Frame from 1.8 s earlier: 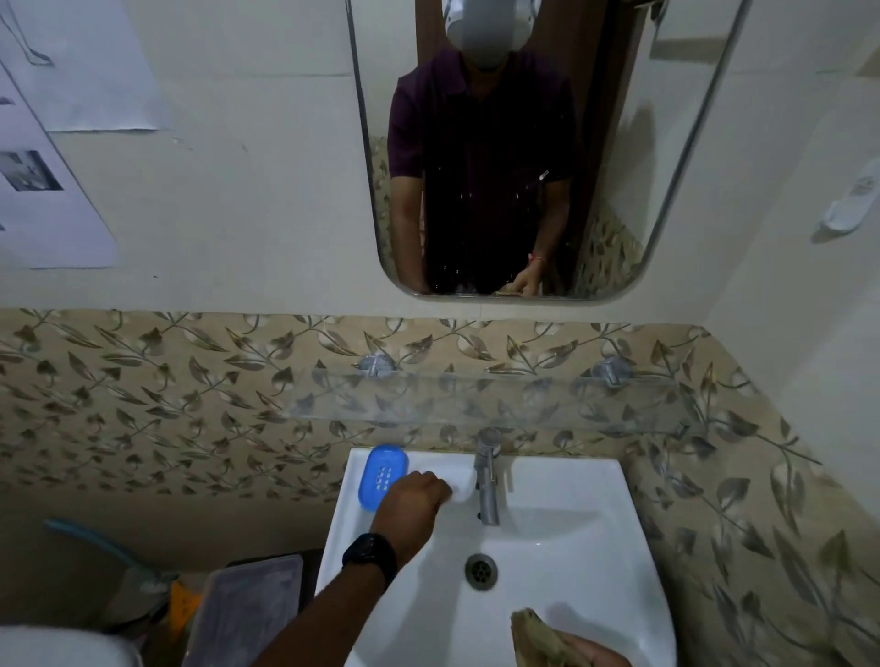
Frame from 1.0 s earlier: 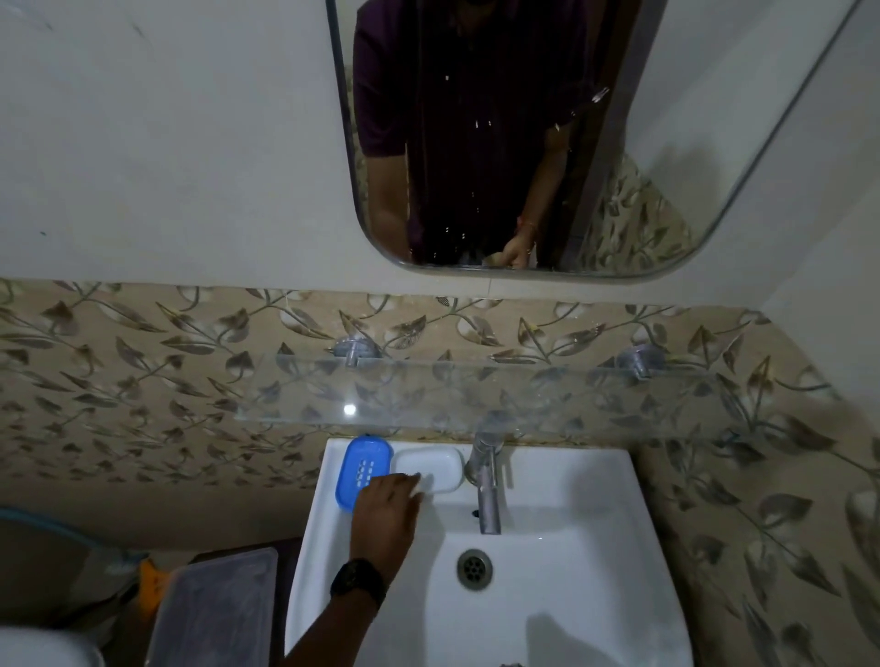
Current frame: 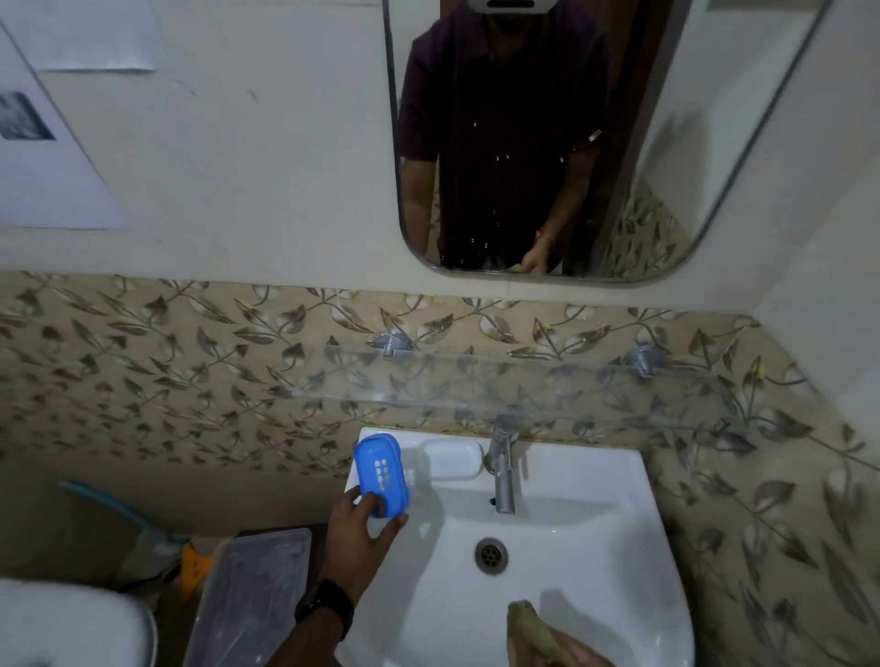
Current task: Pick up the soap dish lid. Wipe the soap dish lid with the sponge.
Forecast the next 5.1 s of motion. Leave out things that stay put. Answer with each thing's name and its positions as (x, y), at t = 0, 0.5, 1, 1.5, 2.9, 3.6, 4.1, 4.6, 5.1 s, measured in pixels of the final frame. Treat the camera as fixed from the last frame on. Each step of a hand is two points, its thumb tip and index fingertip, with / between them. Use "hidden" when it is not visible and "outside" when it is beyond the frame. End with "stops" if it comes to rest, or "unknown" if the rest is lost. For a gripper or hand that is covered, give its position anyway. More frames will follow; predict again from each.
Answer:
blue slotted soap dish base: (437, 519) (476, 575) (535, 594) (513, 557) (512, 518) (495, 502) (502, 513) (490, 494) (481, 483)
olive-brown sponge cloth: hidden (540, 540) (581, 536) (564, 516) (523, 509) (539, 624) (574, 506) (524, 540) (503, 538)

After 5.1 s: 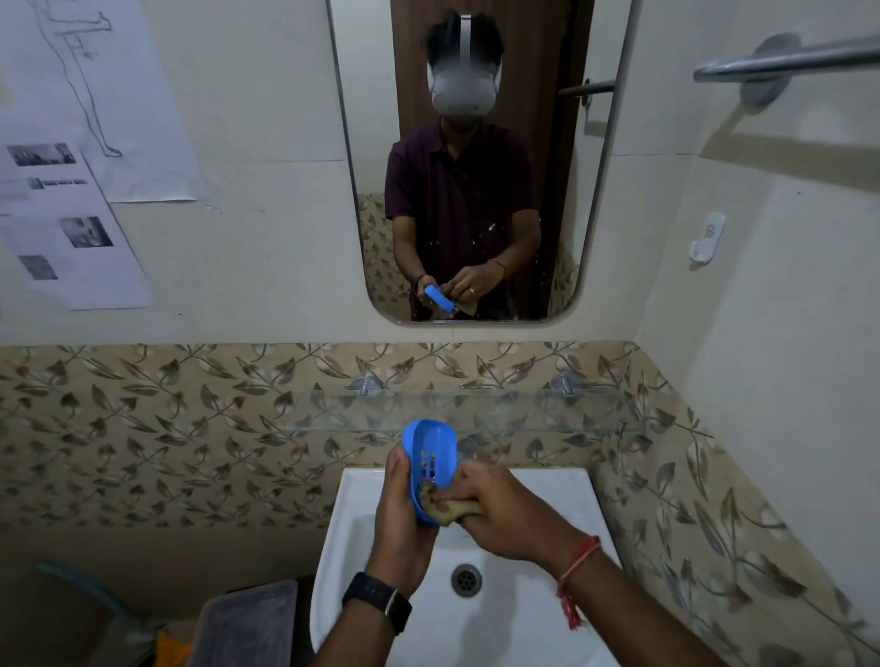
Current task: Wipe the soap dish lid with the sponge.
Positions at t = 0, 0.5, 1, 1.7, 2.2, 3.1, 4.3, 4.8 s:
blue slotted soap dish base: (430, 469) (427, 467) (438, 480) (433, 481) (440, 470) (441, 495) (429, 471) (450, 482)
olive-brown sponge cloth: (447, 505) (449, 511) (460, 533) (450, 521) (496, 450) (443, 455) (431, 506) (445, 438)
left hand: (412, 444)/(430, 441) (401, 446)/(426, 439) (409, 460)/(438, 454) (408, 465)/(446, 467) (406, 456)/(444, 448) (413, 469)/(445, 460) (405, 460)/(449, 458) (425, 454)/(460, 446)
right hand: (460, 503)/(430, 500) (465, 507)/(432, 503) (477, 522)/(453, 533) (466, 512)/(460, 527) (481, 432)/(476, 439) (463, 457)/(439, 434) (457, 500)/(443, 515) (456, 439)/(444, 435)

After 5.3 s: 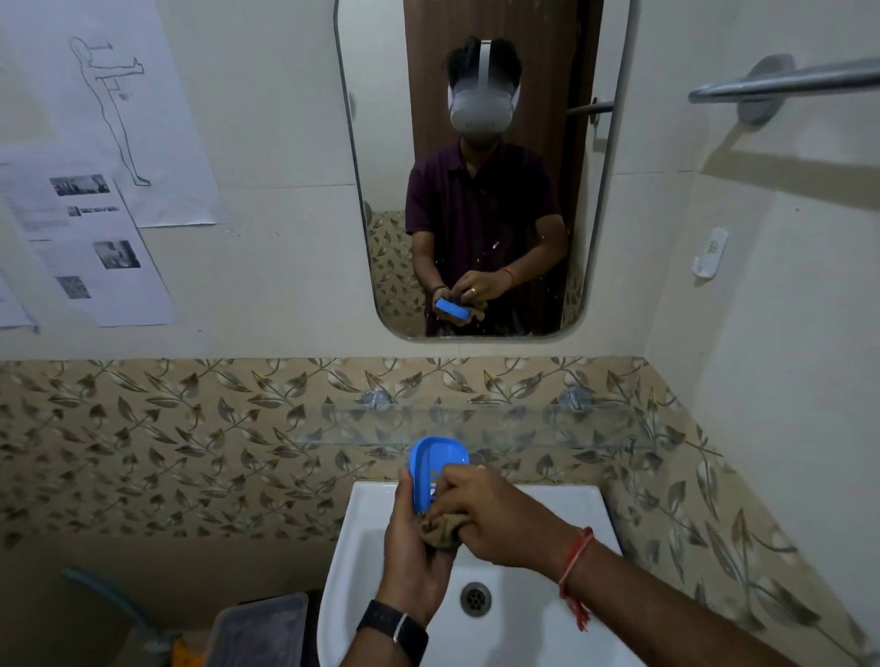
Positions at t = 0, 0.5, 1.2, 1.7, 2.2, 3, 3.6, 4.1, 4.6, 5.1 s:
blue slotted soap dish base: (437, 484) (448, 487) (434, 472) (439, 476) (437, 488) (458, 468) (449, 469) (447, 477) (442, 482) (448, 491)
olive-brown sponge cloth: (441, 528) (455, 469) (496, 447) (437, 525) (502, 419) (449, 531) (467, 483) (479, 625) (463, 450) (482, 511)
left hand: (411, 469)/(459, 476) (426, 459)/(456, 451) (401, 456)/(438, 447) (412, 460)/(455, 467) (409, 465)/(450, 466) (438, 451)/(455, 484) (428, 447)/(456, 448) (419, 458)/(451, 456) (418, 458)/(458, 456) (428, 465)/(461, 468)
right hand: (463, 511)/(434, 519) (478, 467)/(463, 459) (484, 430)/(477, 442) (451, 528)/(430, 538) (505, 416)/(484, 412) (463, 538)/(438, 527) (480, 487)/(455, 472) (469, 620)/(449, 612) (471, 452)/(450, 450) (497, 507)/(479, 506)

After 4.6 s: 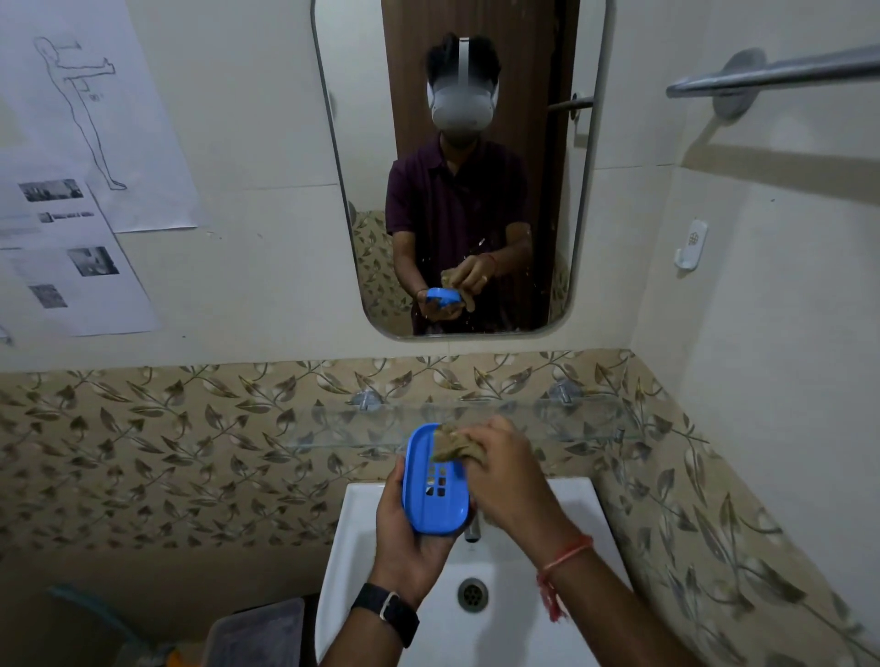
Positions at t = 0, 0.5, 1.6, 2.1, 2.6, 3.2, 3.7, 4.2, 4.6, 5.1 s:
blue slotted soap dish base: (436, 480) (443, 489) (472, 477) (451, 483) (426, 479) (422, 471) (418, 472) (430, 470) (415, 488) (414, 478)
olive-brown sponge cloth: (457, 447) (477, 508) (462, 534) (475, 493) (494, 514) (470, 424) (475, 578) (471, 508) (503, 496) (433, 519)
left hand: (411, 458)/(451, 453) (422, 464)/(455, 465) (458, 446)/(475, 463) (434, 459)/(462, 459) (408, 458)/(442, 457) (396, 449)/(447, 447) (392, 452)/(434, 450) (409, 453)/(446, 448) (409, 461)/(440, 462) (412, 447)/(439, 454)
right hand: (464, 449)/(443, 448) (492, 502)/(474, 502) (471, 538)/(447, 529) (488, 502)/(465, 484) (497, 489)/(475, 474) (466, 418)/(442, 412) (457, 530)/(454, 549) (467, 497)/(437, 500) (482, 464)/(462, 458) (441, 517)/(410, 517)

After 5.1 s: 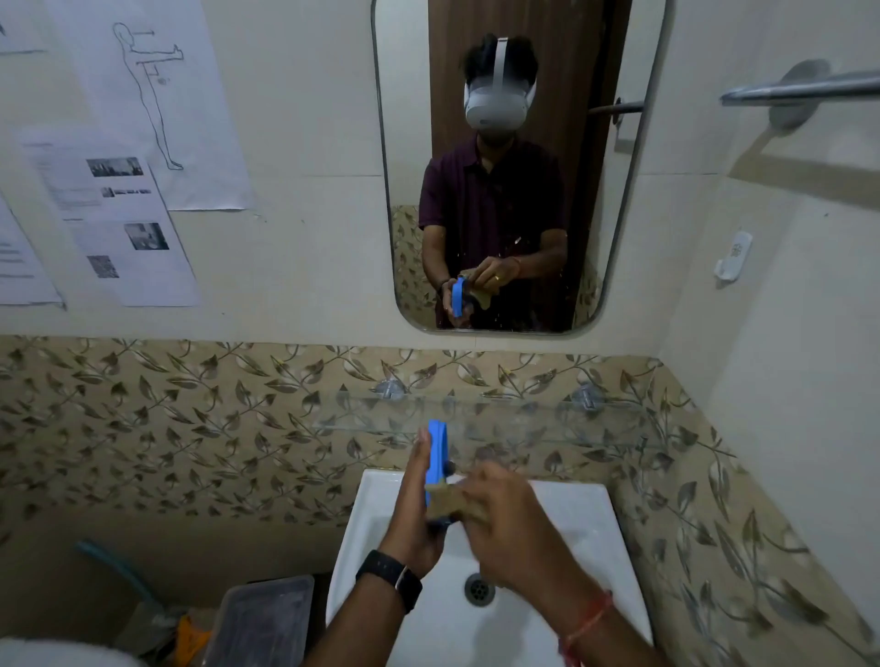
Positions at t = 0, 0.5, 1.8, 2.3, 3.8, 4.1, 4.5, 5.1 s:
blue slotted soap dish base: (437, 465) (450, 494) (435, 477) (494, 454) (484, 467) (485, 457) (479, 450) (471, 454)
olive-brown sponge cloth: (455, 505) (464, 445) (476, 528) (527, 496) (500, 460) (490, 477) (485, 488) (524, 528)
left hand: (438, 435)/(462, 445) (448, 447)/(450, 429) (390, 456)/(394, 451) (480, 482)/(490, 474) (479, 494)/(481, 474) (474, 485)/(478, 465) (473, 476)/(476, 463) (457, 472)/(458, 456)
right hand: (463, 503)/(433, 501) (477, 445)/(455, 423) (472, 527)/(473, 507) (527, 480)/(527, 465) (520, 463)/(497, 456) (508, 484)/(481, 464) (501, 488)/(476, 476) (508, 496)/(492, 497)

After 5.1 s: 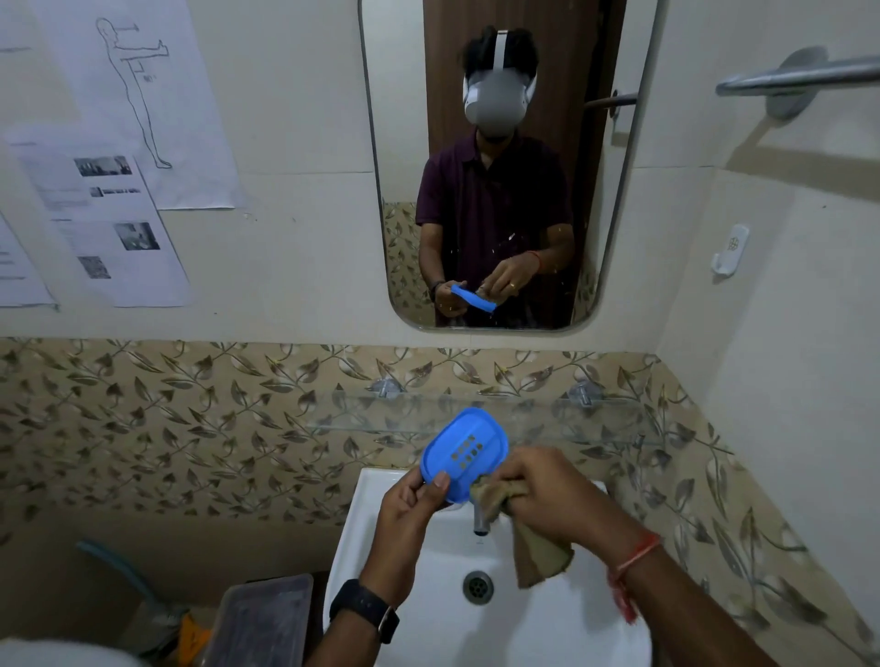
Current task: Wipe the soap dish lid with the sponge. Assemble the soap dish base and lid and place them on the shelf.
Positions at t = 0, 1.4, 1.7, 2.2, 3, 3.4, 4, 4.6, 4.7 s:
blue slotted soap dish base: (465, 454) (411, 491) (416, 485) (428, 503) (364, 546) (337, 544) (352, 533) (413, 539) (413, 537)
white soap dish lid: (436, 480) (436, 480) (436, 480) (436, 480) (436, 480) (430, 488) (445, 516) (434, 547) (440, 546)
olive-brown sponge cloth: (520, 527) (576, 509) (567, 505) (578, 506) stops
left hand: (450, 472)/(451, 455) (395, 523)/(409, 510) (402, 512)/(418, 492) (402, 522)/(412, 520) (337, 498)/(389, 517) (320, 492)/(372, 516) (320, 489)/(380, 499) (404, 492)/(460, 512) (409, 492)/(467, 511)
right hand: (502, 496)/(486, 496) (578, 500)/(579, 491) (572, 477)/(590, 467) (440, 502)/(440, 502) (424, 511)/(427, 493) (423, 514)/(427, 518) (433, 540)/(456, 523) (425, 511)/(455, 547) (429, 508)/(457, 532)

